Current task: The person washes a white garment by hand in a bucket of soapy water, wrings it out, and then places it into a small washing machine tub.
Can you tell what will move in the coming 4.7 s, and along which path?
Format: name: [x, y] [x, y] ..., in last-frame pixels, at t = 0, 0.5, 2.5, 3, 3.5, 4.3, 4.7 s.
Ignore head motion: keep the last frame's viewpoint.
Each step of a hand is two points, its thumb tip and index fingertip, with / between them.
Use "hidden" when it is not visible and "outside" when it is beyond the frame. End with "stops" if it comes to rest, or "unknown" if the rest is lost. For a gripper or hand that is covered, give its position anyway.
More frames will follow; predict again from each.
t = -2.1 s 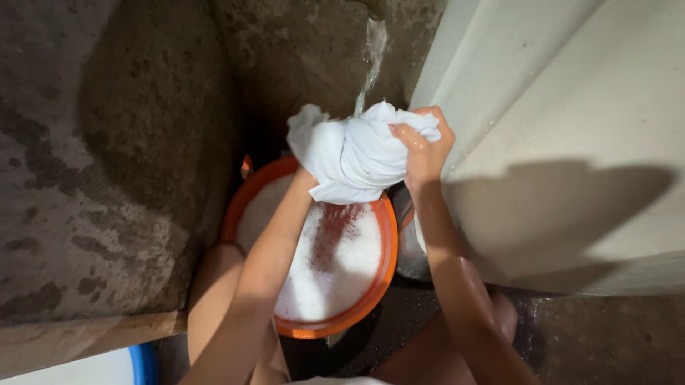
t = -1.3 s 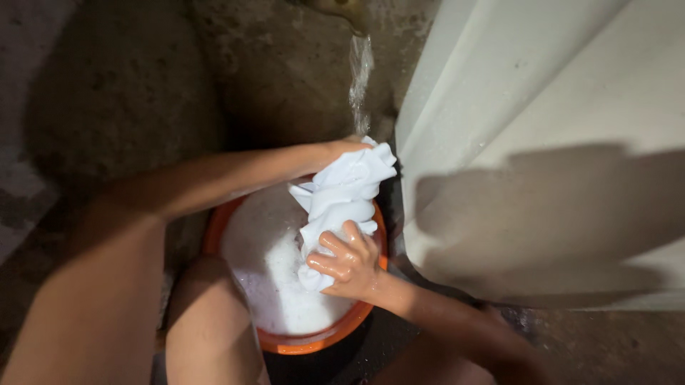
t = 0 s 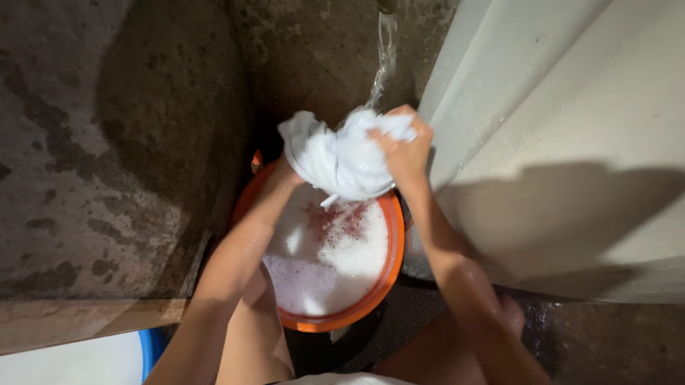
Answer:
white garment: [345, 157] [356, 238] [274, 178] [275, 207] [194, 191] outside outside
left hand: [306, 120]/[322, 123] [371, 196]/[379, 208] [222, 156]/[253, 138] [224, 180]/[263, 163] [96, 139]/[177, 120] outside outside
right hand: [371, 131]/[380, 127] [324, 302]/[327, 300] unknown

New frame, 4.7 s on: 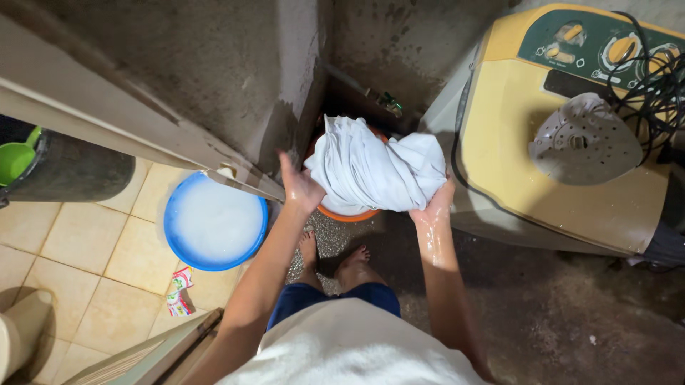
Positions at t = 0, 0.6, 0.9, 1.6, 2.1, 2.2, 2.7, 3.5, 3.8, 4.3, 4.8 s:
white garment: [375, 169] [383, 174] [385, 147] [388, 145] [365, 153] [359, 144] [353, 217] [376, 177] [405, 205] [371, 188] [373, 149]
left hand: [282, 149]/[317, 146] [371, 125]/[373, 123] [376, 91]/[383, 95] [415, 86]/[402, 44] [362, 86]/[367, 65] [362, 86]/[370, 60] [367, 275]/[398, 245] [312, 112]/[325, 125] [394, 138]/[389, 155] [386, 151]/[379, 149] [323, 135]/[339, 135]
right hand: [441, 160]/[423, 144] [431, 182]/[415, 167] [394, 184]/[373, 187] [389, 136]/[412, 100] [388, 155]/[405, 116] [424, 181]/[413, 160] [369, 192]/[333, 186] [382, 176]/[395, 136] [380, 209]/[370, 189] [369, 141]/[367, 131] [392, 114]/[377, 112]

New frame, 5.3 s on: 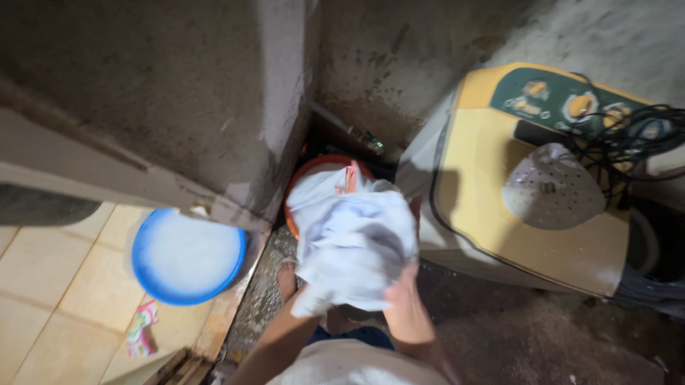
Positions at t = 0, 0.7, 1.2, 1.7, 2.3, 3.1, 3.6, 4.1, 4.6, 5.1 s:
white garment: [353, 244] [379, 206] [369, 193] [385, 188] [402, 221] [377, 137] [346, 174] [327, 218] [344, 206] [353, 237]
left hand: [379, 216]/[360, 190] [356, 200]/[358, 183] [365, 198]/[367, 183] [367, 220]/[357, 164] [356, 217]/[361, 200] [335, 159]/[337, 126] [281, 143]/[337, 109] [244, 168]/[283, 149] [255, 151]/[292, 136] [370, 172]/[370, 182]
right hand: [397, 203]/[380, 203] [398, 223]/[401, 216] [397, 190]/[398, 165] [418, 227]/[424, 190] [471, 262]/[467, 222] [427, 132]/[441, 106] [413, 208]/[371, 191] [390, 198]/[379, 167] [412, 187]/[406, 172] [339, 292]/[346, 279]

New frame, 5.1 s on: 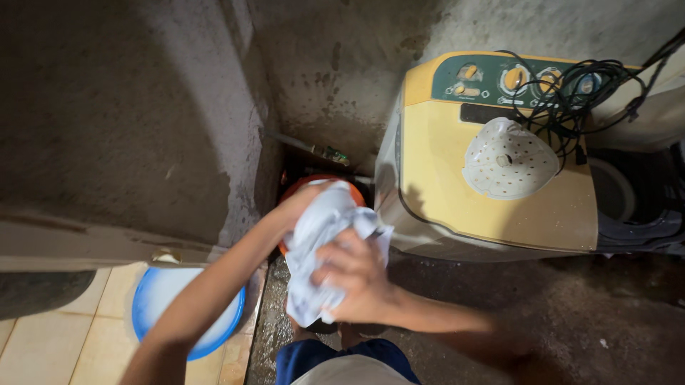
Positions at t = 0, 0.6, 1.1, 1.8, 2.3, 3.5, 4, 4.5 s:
white garment: [330, 244] [327, 228] [331, 215] [335, 212] [395, 211] [583, 204] [562, 208] [568, 220]
white perforated spin cover: [510, 159] [510, 159] [510, 159] [510, 159] [510, 159] [541, 147] [574, 146] outside
left hand: [341, 183]/[344, 193] [358, 191]/[348, 185] [354, 181]/[342, 171] [347, 173]/[333, 169] [351, 146]/[360, 176] [481, 206]/[494, 174] [505, 204]/[504, 185] [610, 244]/[603, 234]
right hand: [318, 296]/[322, 282] [290, 258]/[284, 252] [295, 249]/[295, 243] [311, 258]/[304, 248] [450, 204]/[429, 192] [632, 200]/[621, 201] [559, 196]/[562, 195] [552, 227]/[547, 216]

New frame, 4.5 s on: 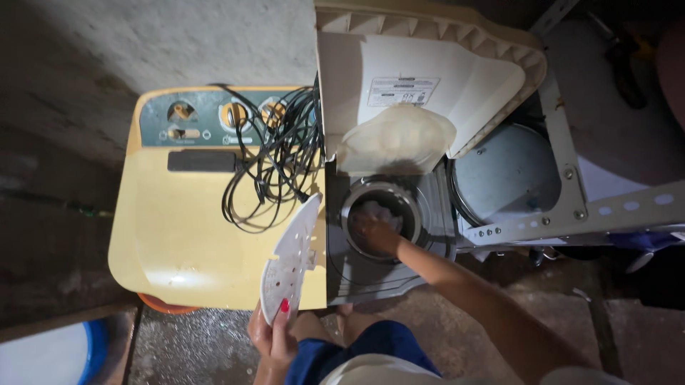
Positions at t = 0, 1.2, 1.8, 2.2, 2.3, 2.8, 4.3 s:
white garment: [377, 219] [400, 227] hidden hidden hidden hidden hidden
white perforated spin cover: [291, 262] [371, 251] [373, 220] [373, 219] [375, 217] [371, 220] hidden
translucent inner spinner lid: [394, 141] [394, 141] [394, 141] [394, 141] [394, 141] [394, 141] [387, 212]
left hand: [283, 304]/[281, 291] [348, 262]/[348, 247] [392, 258]/[357, 224] [392, 257]/[363, 225] [396, 256]/[366, 225] [381, 255]/[370, 232] [290, 174]/[278, 147]
right hand: [362, 232]/[356, 220] [379, 254]/[383, 239] [389, 220]/[398, 220] [378, 223]/[383, 212] [379, 224]/[385, 214] [366, 221]/[372, 217] [405, 257]/[398, 241]

